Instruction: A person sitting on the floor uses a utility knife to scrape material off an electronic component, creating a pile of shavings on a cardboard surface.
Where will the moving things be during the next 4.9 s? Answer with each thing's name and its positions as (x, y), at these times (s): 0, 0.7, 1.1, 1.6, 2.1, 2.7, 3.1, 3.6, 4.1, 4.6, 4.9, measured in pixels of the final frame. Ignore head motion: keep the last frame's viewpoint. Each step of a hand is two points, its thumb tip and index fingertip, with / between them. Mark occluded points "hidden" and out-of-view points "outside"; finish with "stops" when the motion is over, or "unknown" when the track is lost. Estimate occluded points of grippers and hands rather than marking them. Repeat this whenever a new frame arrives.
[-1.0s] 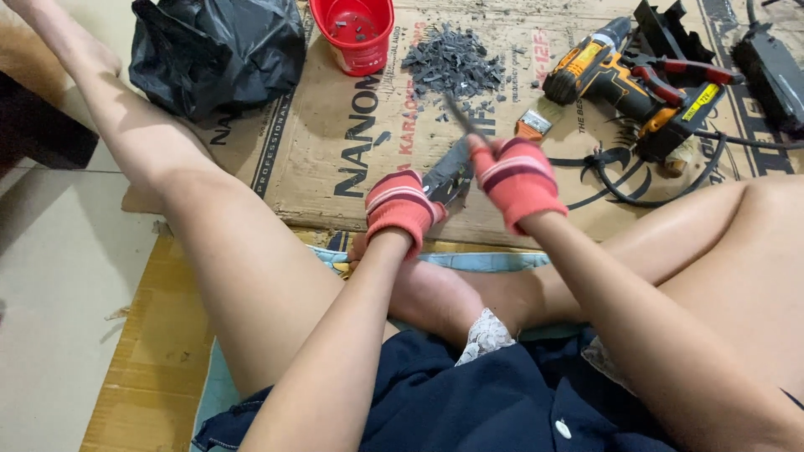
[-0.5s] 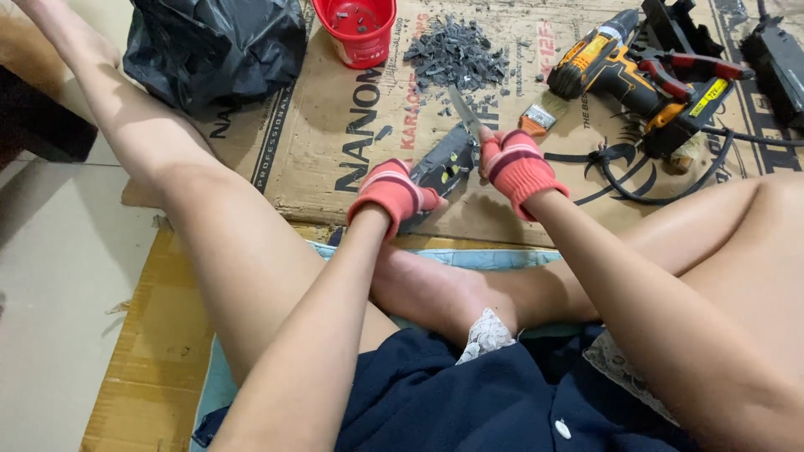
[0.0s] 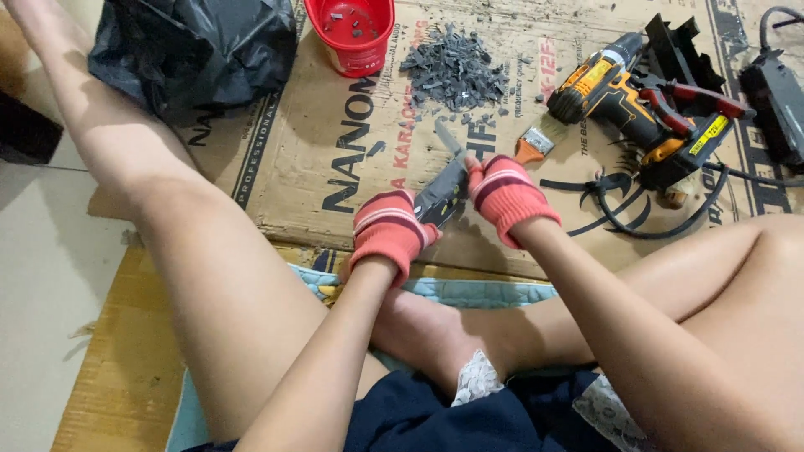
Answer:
utility knife with metal blade: (464, 157) (468, 160) (469, 165) (478, 185) (470, 160) (464, 159) (535, 137) (466, 165) (455, 167) (452, 171) (450, 172)
right hand: (474, 164)/(478, 182) (477, 171)/(476, 194) (479, 183)/(474, 202) (487, 195)/(485, 224) (479, 177)/(475, 198) (466, 170)/(477, 194) (505, 163)/(525, 163) (474, 177)/(474, 189) (460, 176)/(461, 195) (455, 177)/(460, 203) (454, 187)/(461, 209)

